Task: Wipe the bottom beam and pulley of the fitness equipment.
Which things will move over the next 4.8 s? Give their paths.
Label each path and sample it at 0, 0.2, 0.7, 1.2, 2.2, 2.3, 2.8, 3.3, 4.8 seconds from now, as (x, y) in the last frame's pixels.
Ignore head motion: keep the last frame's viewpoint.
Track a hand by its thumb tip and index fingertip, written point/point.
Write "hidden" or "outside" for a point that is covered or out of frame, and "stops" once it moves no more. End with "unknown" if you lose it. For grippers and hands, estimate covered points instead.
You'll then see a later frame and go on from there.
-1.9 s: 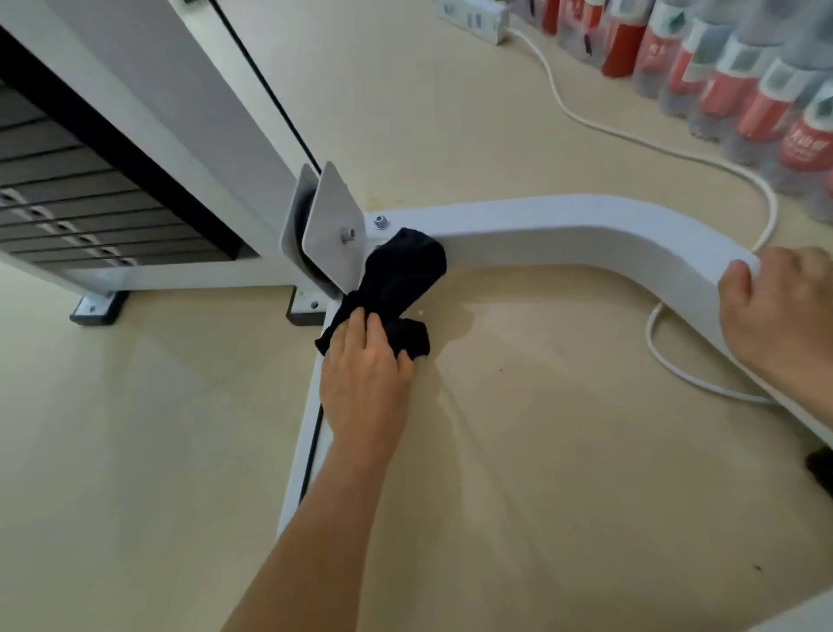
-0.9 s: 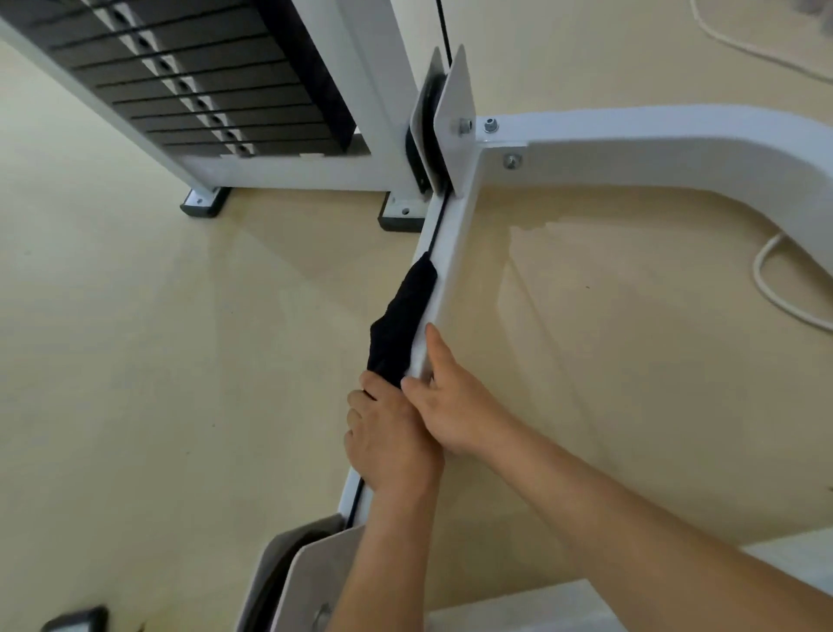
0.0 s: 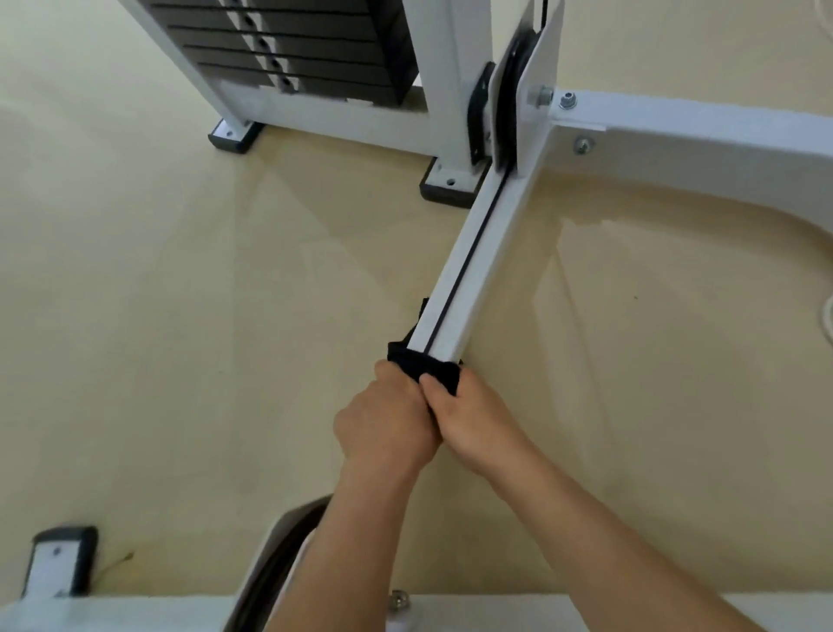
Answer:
black cleaning cloth: (424, 365) (397, 413) (397, 426) (403, 414) (502, 147) (504, 149) (506, 88) (514, 129) (471, 259)
left hand: (419, 391)/(395, 386) (409, 470)/(357, 408) (441, 438)/(412, 413) (422, 406)/(415, 387) (502, 18)/(544, 11) outside/(554, 11) (495, 30)/(511, 5) (510, 37)/(533, 64) (440, 203)/(434, 245)
right hand: (418, 371)/(422, 373) (395, 445)/(390, 474) (395, 385)/(472, 356) (419, 360)/(500, 317) (498, 93)/(518, 46) (497, 91)/(515, 57) (534, 82)/(515, 44) (519, 77)/(520, 81) (512, 241)/(505, 180)

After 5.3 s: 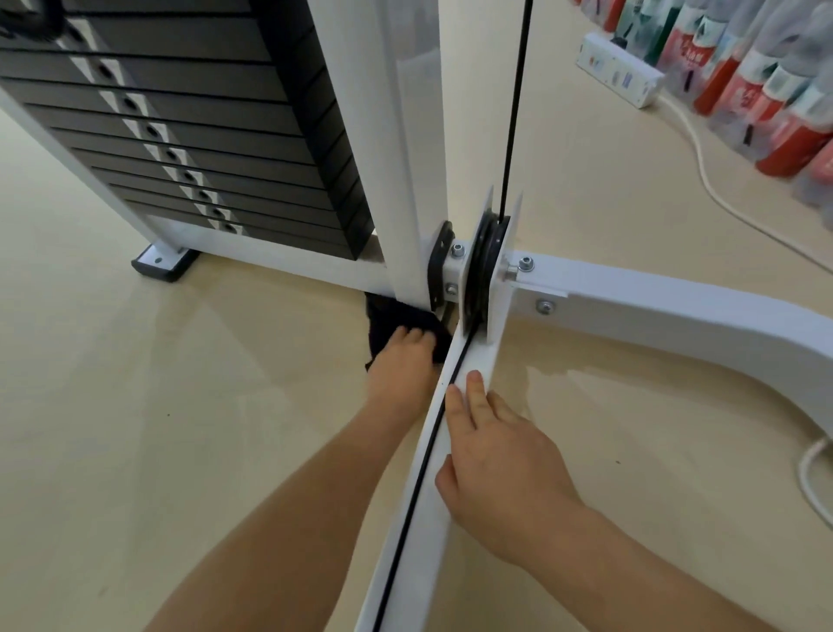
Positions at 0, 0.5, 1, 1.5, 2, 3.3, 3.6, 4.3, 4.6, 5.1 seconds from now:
black cleaning cloth: (405, 324) (395, 320) (430, 361) (496, 434) (483, 443) outside outside outside outside outside
left hand: (435, 354)/(429, 342) (395, 341)/(391, 318) (414, 367)/(430, 343) (509, 426)/(537, 394) (505, 412)/(538, 339) outside outside outside outside outside
right hand: (443, 445)/(451, 372) (440, 451)/(448, 373) (442, 453)/(447, 371) (508, 468)/(502, 388) (460, 513)/(449, 399) outside outside outside outside unknown

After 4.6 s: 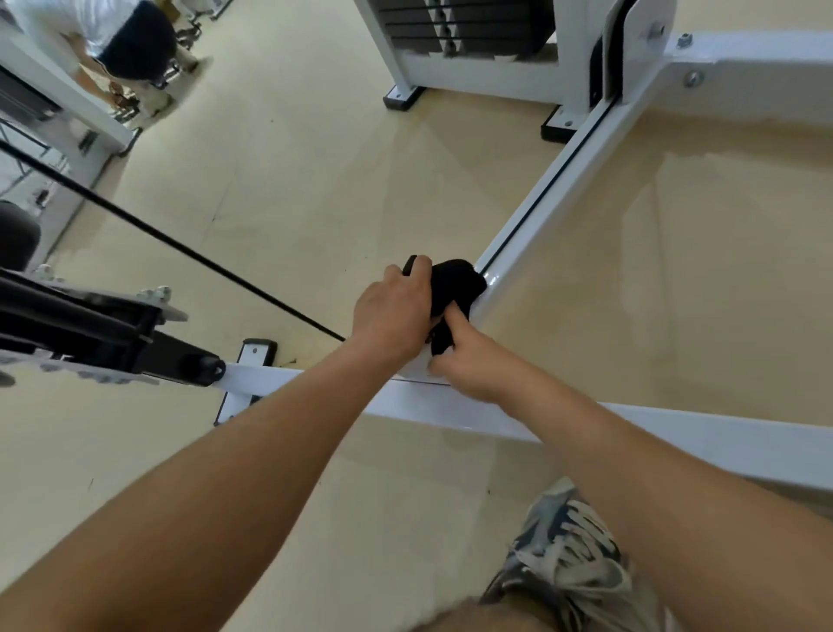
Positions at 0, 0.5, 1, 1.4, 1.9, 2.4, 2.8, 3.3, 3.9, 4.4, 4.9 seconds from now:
black cleaning cloth: (449, 292) (457, 287) (445, 404) (390, 391) (388, 398) (448, 413) (384, 404) (387, 364) (382, 369) (387, 349) (364, 402)
left hand: (425, 304)/(415, 270) (435, 304)/(440, 265) (422, 432)/(412, 401) (380, 405)/(378, 371) (364, 423)/(359, 390) (429, 444)/(422, 396) (326, 389)/(338, 375) (358, 325)/(390, 320) (357, 332)/(389, 333) (381, 283)/(412, 291) (332, 360)/(335, 357)
right hand: (430, 358)/(427, 281) (458, 346)/(480, 283) (448, 431)/(471, 375) (396, 426)/(399, 370) (418, 463)/(423, 423) (480, 480)/(489, 415) (429, 416)/(427, 412) (372, 388)/(388, 336) (378, 408)/(392, 339) (393, 353)/(420, 276) (404, 380)/(395, 384)

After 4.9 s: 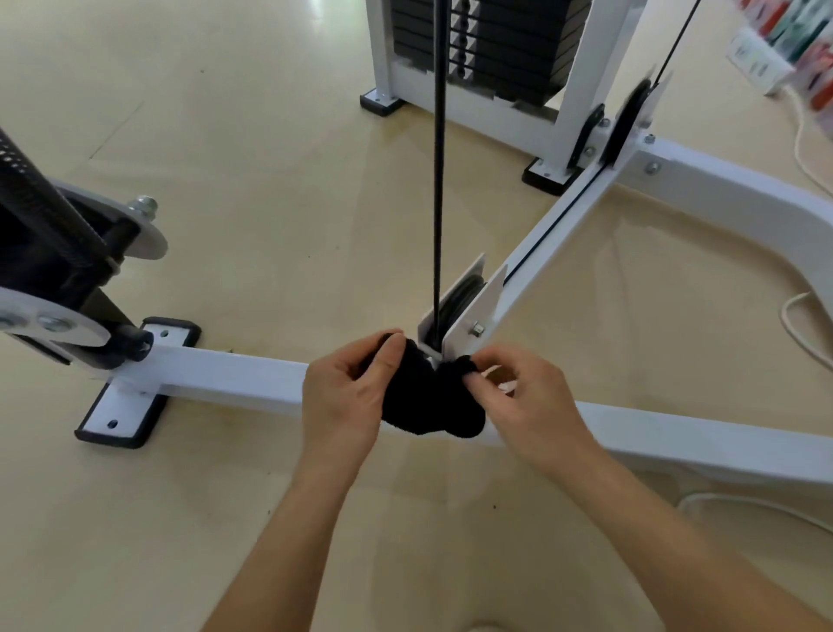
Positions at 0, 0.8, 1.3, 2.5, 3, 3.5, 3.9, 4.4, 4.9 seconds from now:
black cleaning cloth: (429, 392) (467, 327) (478, 312) (512, 306) (464, 393) (397, 405) (416, 402) (351, 387) (398, 394)
left hand: (399, 337)/(410, 333) (388, 284)/(408, 267) (493, 249)/(508, 279) (426, 342)/(456, 335) (393, 426)/(418, 394) (315, 372)/(323, 362) (442, 389)/(408, 359) (358, 385)/(333, 348) (452, 437)/(431, 378)
right hand: (471, 371)/(462, 375) (465, 236)/(481, 264) (475, 277)/(493, 262) (496, 324)/(510, 300) (408, 463)/(399, 441) (449, 410)/(434, 379) (450, 432)/(450, 367) (466, 456)/(439, 393) (458, 443)/(426, 392)

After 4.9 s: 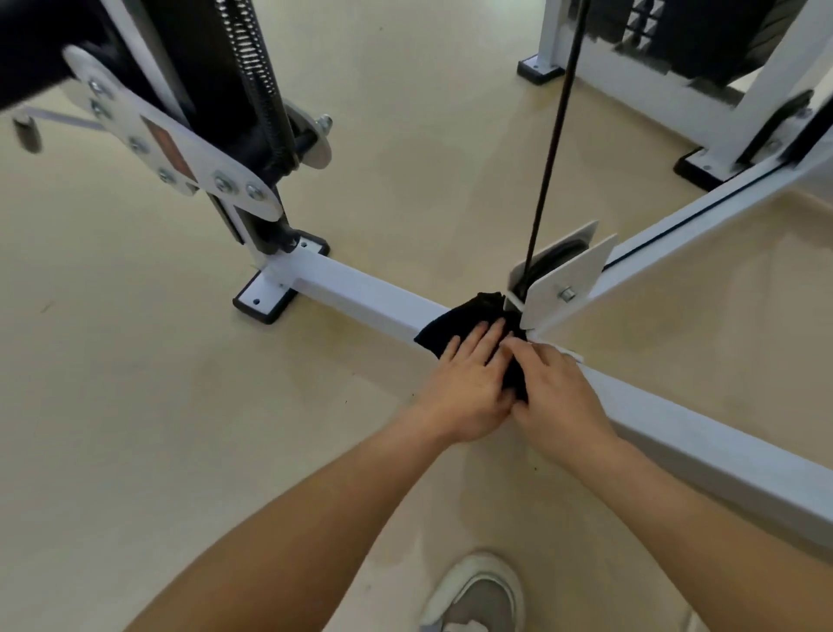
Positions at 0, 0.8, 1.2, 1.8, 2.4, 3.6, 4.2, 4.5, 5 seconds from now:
black cleaning cloth: (475, 335) (389, 341) (408, 331) (386, 307) (336, 280) (306, 279) (379, 304) (296, 267) (430, 320)
left hand: (514, 387)/(510, 332) (347, 321)/(357, 340) (409, 349)/(424, 280) (376, 331)/(392, 276) (314, 304)/(328, 269) (304, 301)/(310, 282) (395, 329)/(373, 308) (298, 275)/(297, 275) (423, 372)/(424, 341)
right hand: (518, 392)/(502, 340) (434, 244)/(415, 212) (425, 340)/(426, 323) (400, 328)/(399, 276) (347, 297)/(349, 268) (301, 284)/(306, 262) (394, 324)/(407, 290) (305, 280)/(311, 256) (454, 350)/(454, 312)

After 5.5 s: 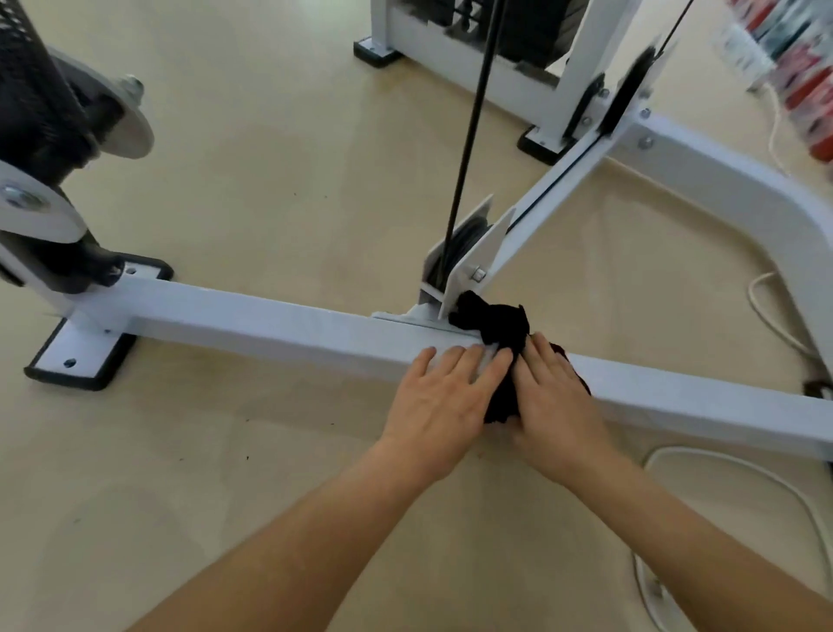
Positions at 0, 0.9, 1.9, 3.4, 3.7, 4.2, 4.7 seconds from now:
black cleaning cloth: (509, 352) (368, 339) (514, 413) (624, 392) (580, 378) outside (801, 440)
left hand: (479, 405)/(491, 356) (336, 374)/(343, 289) (403, 404)/(421, 403) (584, 408)/(603, 367) (577, 427)/(570, 353) (818, 450)/outside (754, 442)/(816, 400)
right hand: (519, 416)/(516, 349) (383, 382)/(373, 335) (602, 416)/(571, 412) (603, 426)/(629, 369) (577, 404)/(590, 361) outside (787, 432)/(830, 446)

